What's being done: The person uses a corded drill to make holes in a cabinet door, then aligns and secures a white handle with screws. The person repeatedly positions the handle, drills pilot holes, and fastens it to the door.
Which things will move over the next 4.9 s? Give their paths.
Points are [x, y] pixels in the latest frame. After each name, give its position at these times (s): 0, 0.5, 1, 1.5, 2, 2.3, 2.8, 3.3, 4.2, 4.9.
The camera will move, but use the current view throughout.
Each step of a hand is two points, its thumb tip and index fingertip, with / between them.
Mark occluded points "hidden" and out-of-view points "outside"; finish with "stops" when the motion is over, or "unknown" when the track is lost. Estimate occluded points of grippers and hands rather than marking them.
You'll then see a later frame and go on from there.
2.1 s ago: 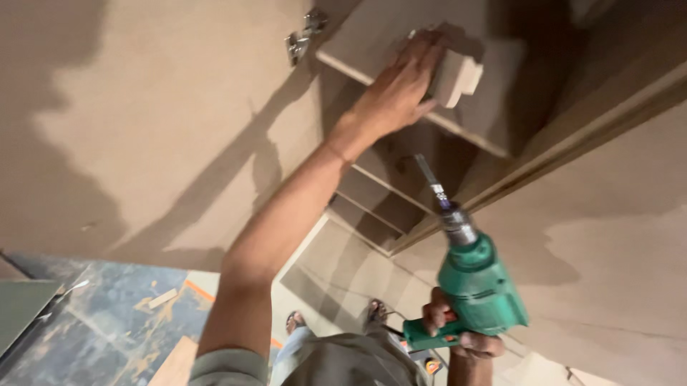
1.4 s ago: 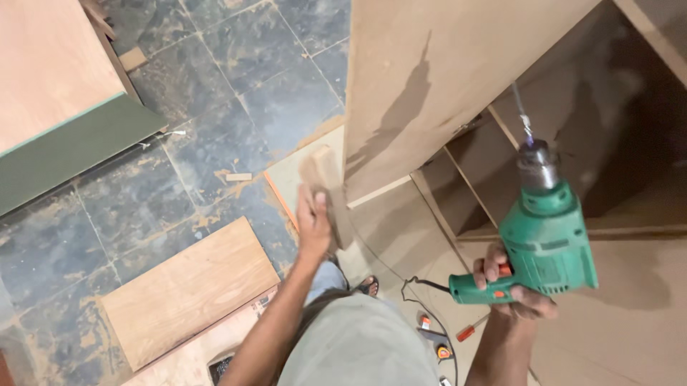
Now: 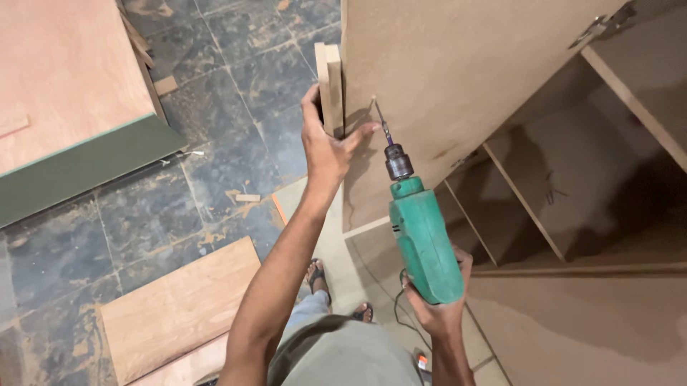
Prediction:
green corded drill: [423, 236] [418, 232] [415, 231] [416, 225] [434, 222] [449, 233] [452, 229] [447, 226] [444, 221] [442, 222]
pale wooden door handle: [330, 90] [329, 94] [330, 89] [329, 92] [330, 101] [333, 105] [333, 106] [330, 107] [328, 105] [322, 103]
dark metal screw: [377, 108] [375, 111] [375, 106] [382, 106] [385, 104] [391, 118] [390, 115] [387, 113] stops
left hand: [381, 125]/[325, 84] [380, 127]/[324, 88] [380, 122]/[324, 84] [362, 110]/[331, 87] [360, 113]/[344, 92] [356, 128]/[352, 102] [357, 128]/[350, 98] [354, 126]/[348, 99] [353, 123]/[346, 95] [339, 121]/[339, 90]
right hand: [406, 282]/[444, 252] [409, 279]/[442, 247] [408, 276]/[443, 237] [409, 275]/[444, 218] [437, 279]/[462, 212] [451, 288]/[476, 220] [453, 282]/[472, 215] [453, 281]/[476, 211] [449, 275]/[471, 205] [449, 279]/[470, 208]

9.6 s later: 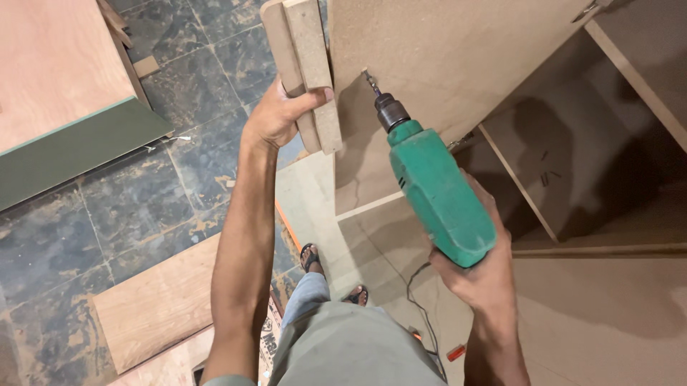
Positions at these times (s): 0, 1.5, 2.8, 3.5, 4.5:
green corded drill: [437, 191] [452, 219] [362, 214] [320, 255] [303, 196]
pale wooden door handle: [303, 73] [291, 81] [326, 42] [327, 49] [320, 37]
brown MDF cabinet door: [432, 75] [432, 75] [404, 63] [397, 67] [393, 58]
dark metal screw: [368, 76] [349, 91] stops
left hand: [325, 98]/[323, 64] [319, 98]/[318, 60] [294, 69]/[343, 27] [299, 84]/[348, 16] [295, 78]/outside
right hand: [437, 247]/[458, 175] [438, 277]/[447, 240] [355, 208]/[382, 205] [358, 260]/[370, 259] [359, 189]/[383, 198]

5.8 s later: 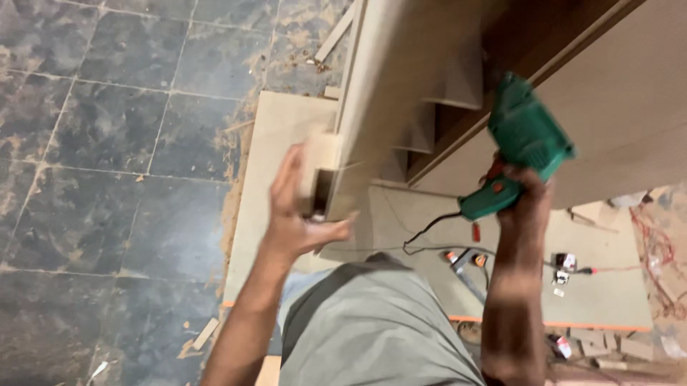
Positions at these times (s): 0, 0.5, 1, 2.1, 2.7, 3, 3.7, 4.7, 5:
green corded drill: [524, 139] outside hidden hidden hidden hidden hidden hidden hidden
pale wooden door handle: [320, 174] [309, 233] [400, 203] [432, 196] [433, 193] [430, 191] [434, 192] [430, 198] [387, 171]
brown MDF cabinet door: [392, 107] [312, 76] [463, 63] [397, 118] [398, 113] [400, 113] [395, 116] [329, 152] [378, 137]
left hand: [356, 217]/[321, 147] [350, 243]/[308, 184] [431, 250]/[377, 170] [437, 229]/[407, 158] [438, 224]/[407, 157] [438, 223]/[407, 156] [436, 224]/[408, 154] [424, 233]/[409, 164] [400, 209]/[427, 214]
right hand: [513, 171]/[511, 144] outside outside [429, 198]/[469, 186] [429, 197]/[467, 186] [424, 194]/[472, 176] [429, 188]/[468, 178] [428, 196]/[479, 185] [400, 256]/[471, 234]

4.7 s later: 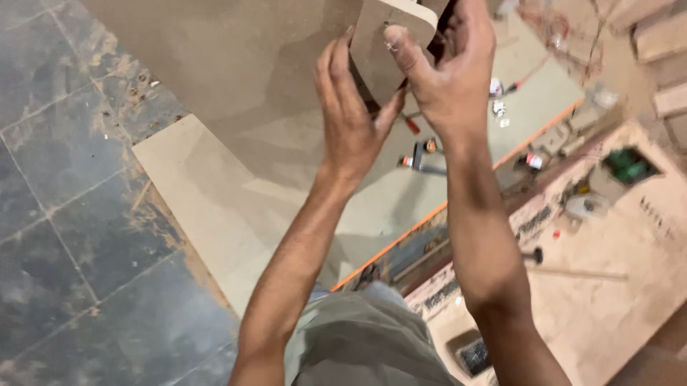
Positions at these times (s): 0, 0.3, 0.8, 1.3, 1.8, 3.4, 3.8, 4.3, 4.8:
pale wooden door handle: [389, 45] [332, 56] [379, 36] outside outside [400, 2] [439, 38] [441, 35] outside
brown MDF cabinet door: [268, 80] [298, 25] [298, 25] [298, 25] outside [335, 22] outside outside outside
left hand: [405, 90]/[345, 31] [370, 85]/[396, 62] [426, 62]/[344, 14] [429, 22]/outside [432, 17]/outside [421, 17]/outside [420, 50]/[451, 45] [436, 57]/[438, 36] [432, 26]/outside
right hand: [386, 34]/outside [404, 118]/[448, 38] [391, 111]/[410, 74] outside outside unknown

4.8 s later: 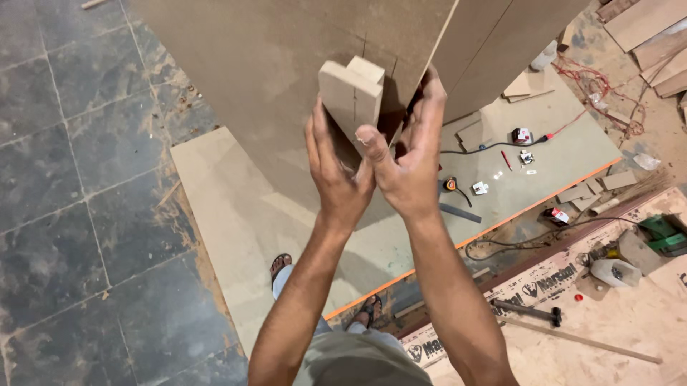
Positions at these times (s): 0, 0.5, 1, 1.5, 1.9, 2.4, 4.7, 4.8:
pale wooden door handle: [352, 102] [359, 106] [362, 109] [360, 107] [361, 105] [360, 101] [383, 102] [385, 95]
brown MDF cabinet door: [290, 80] [281, 82] [269, 88] [266, 93] [269, 96] [267, 98] hidden [339, 126]
left hand: [376, 138]/[319, 99] [378, 142]/[321, 101] [384, 145]/[324, 102] [379, 143]/[320, 101] [381, 143]/[321, 102] [382, 142]/[320, 100] [398, 136]/[354, 98] [398, 139]/[354, 101]
right hand: [362, 133]/[419, 68] [362, 116]/[411, 81] [362, 115]/[411, 80] stops

